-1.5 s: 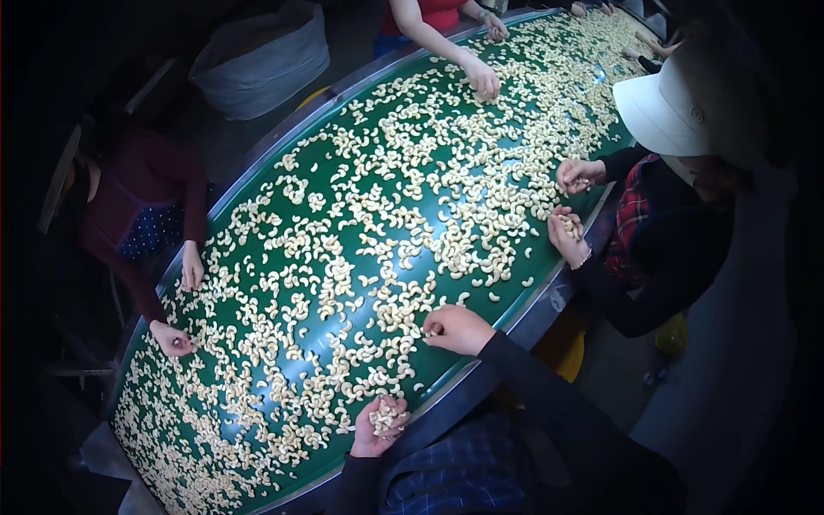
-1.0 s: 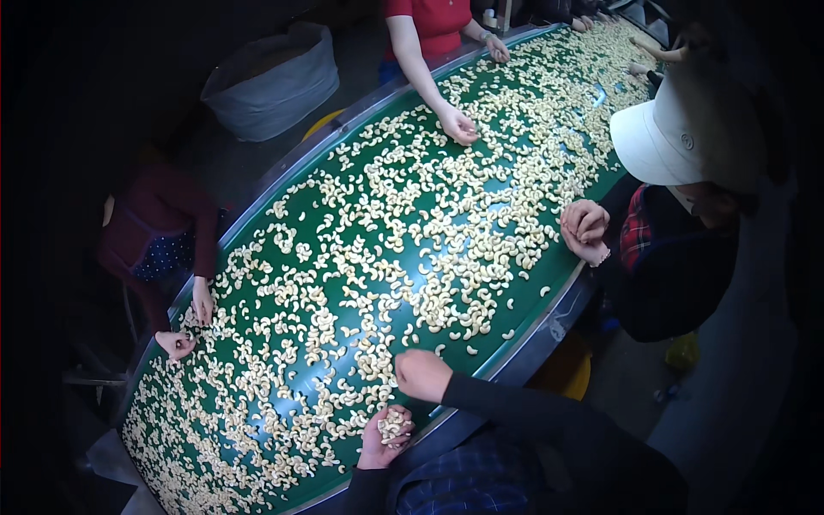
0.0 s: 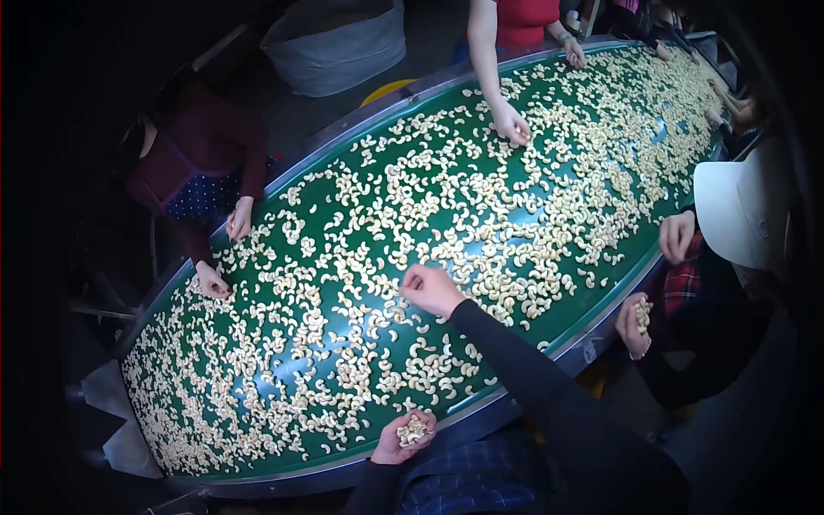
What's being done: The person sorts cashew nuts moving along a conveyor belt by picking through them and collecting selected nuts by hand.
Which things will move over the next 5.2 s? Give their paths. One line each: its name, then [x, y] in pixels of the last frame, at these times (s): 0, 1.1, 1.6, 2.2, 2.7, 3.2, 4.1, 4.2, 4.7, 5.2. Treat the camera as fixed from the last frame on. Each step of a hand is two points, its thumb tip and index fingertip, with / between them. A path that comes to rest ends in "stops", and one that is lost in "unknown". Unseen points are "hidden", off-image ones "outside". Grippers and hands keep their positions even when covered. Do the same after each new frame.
handful of cashew nuts: [412, 431] [415, 434] [427, 429] [452, 408] [519, 364] [553, 332] [605, 299] [607, 297] [614, 296] [617, 293]
left hand: [405, 413]/[422, 420] [403, 418]/[421, 419] [416, 411]/[435, 412] [437, 392]/[456, 391] [501, 342]/[515, 335] [533, 316]/[547, 314] [587, 284]/[597, 283] [588, 284]/[599, 281] [595, 283]/[606, 282] [598, 281]/[609, 279]
right hand: [405, 292]/[408, 289] [342, 264]/[348, 247] [362, 236]/[367, 252] [390, 259]/[387, 270] [531, 332]/[530, 327] [557, 223]/[558, 217] [557, 200]/[557, 197] [564, 199]/[561, 198] [563, 177]/[562, 181] [575, 177]/[571, 185]

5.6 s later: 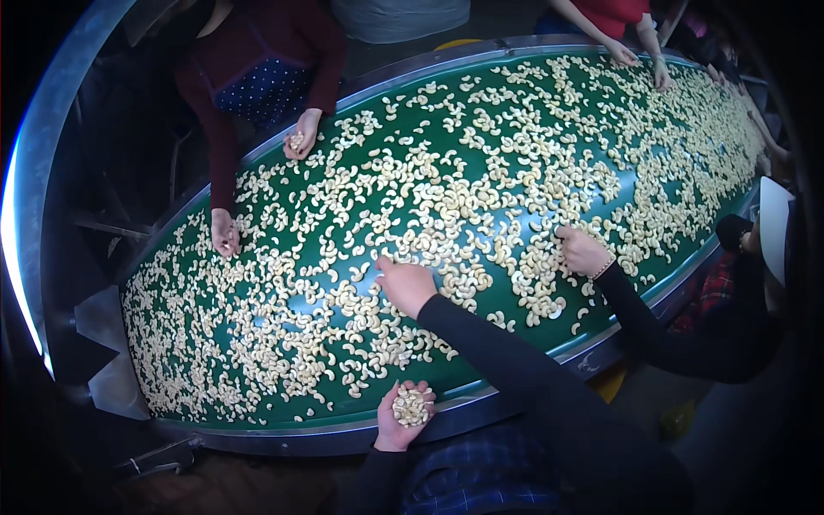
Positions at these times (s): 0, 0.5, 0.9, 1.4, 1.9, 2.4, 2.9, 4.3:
handful of cashew nuts: [411, 407] [427, 405] [465, 390] [500, 383] [547, 357] [571, 349] [586, 340] [651, 263]
left hand: [395, 382]/[407, 387] [409, 381]/[423, 385] [450, 364]/[465, 368] [481, 361]/[496, 362] [528, 336]/[543, 336] [552, 330]/[566, 327] [567, 322]/[580, 320] [638, 246]/[643, 244]
right hand: [378, 277]/[382, 270] [471, 269]/[465, 278] [491, 272]/[487, 279] [525, 268]/[516, 279] [552, 216]/[554, 218] [548, 204]/[548, 201] [546, 202]/[544, 198] [677, 218]/[677, 218]

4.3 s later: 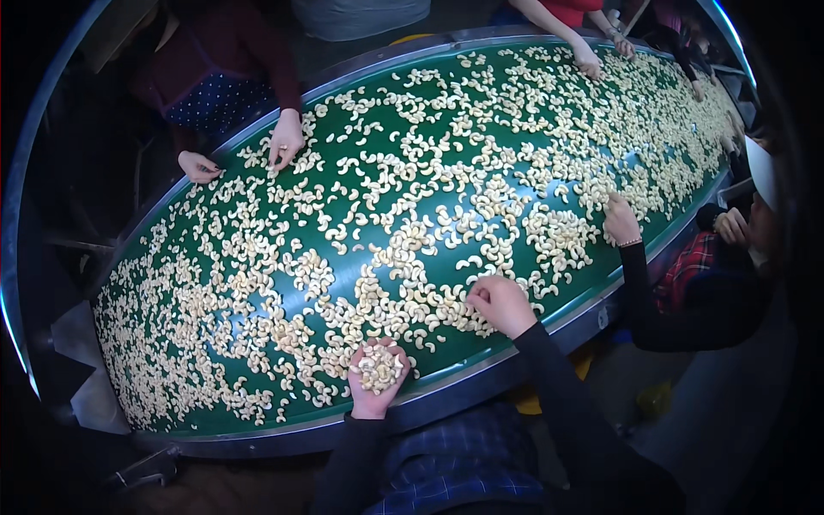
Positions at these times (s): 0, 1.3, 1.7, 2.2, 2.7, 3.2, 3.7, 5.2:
handful of cashew nuts: [379, 367] [555, 352] hidden hidden hidden hidden hidden hidden
left hand: [360, 346]/[369, 345] [559, 327]/[573, 331] [581, 321]/[578, 341] [518, 234]/[516, 233] [472, 211]/[466, 209] [469, 212]/[464, 210] [458, 189]/[454, 192] [618, 212]/[627, 218]
right hand: [472, 297]/[474, 296] [554, 258]/[548, 241] [548, 252]/[546, 252] [540, 216]/[539, 220] [481, 220]/[478, 211] [582, 232]/[575, 229] [621, 225]/[619, 229] [635, 203]/[633, 199]

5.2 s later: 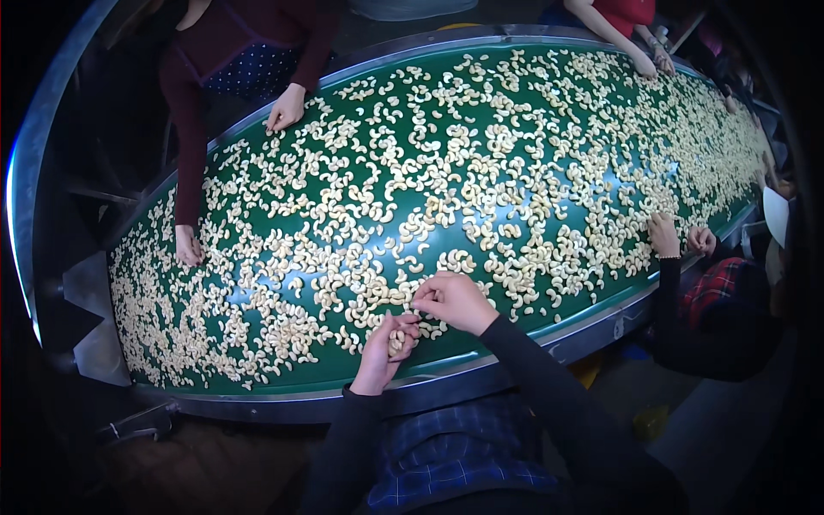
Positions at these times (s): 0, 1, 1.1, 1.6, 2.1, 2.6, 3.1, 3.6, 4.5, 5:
handful of cashew nuts: [397, 342] [372, 349] [369, 351] [421, 352] [476, 349] [504, 321] hidden hidden [655, 218] [673, 249]
left hand: [387, 312]/[413, 318] [358, 324]/[374, 340] [358, 328]/[371, 348] [398, 340]/[396, 339] [476, 322]/[483, 338] [489, 293]/[512, 305] [556, 200]/[547, 194] [583, 200]/[585, 210] [649, 201]/[655, 209] [666, 232]/[673, 241]
right hand: [419, 306]/[422, 298] [442, 335]/[440, 329] [435, 333]/[436, 321] [439, 329]/[438, 327] [512, 287]/[514, 283] [521, 295]/[523, 288] [598, 268]/[598, 265] [647, 239]/[645, 239] [677, 205]/[678, 205] [653, 170]/[652, 170]

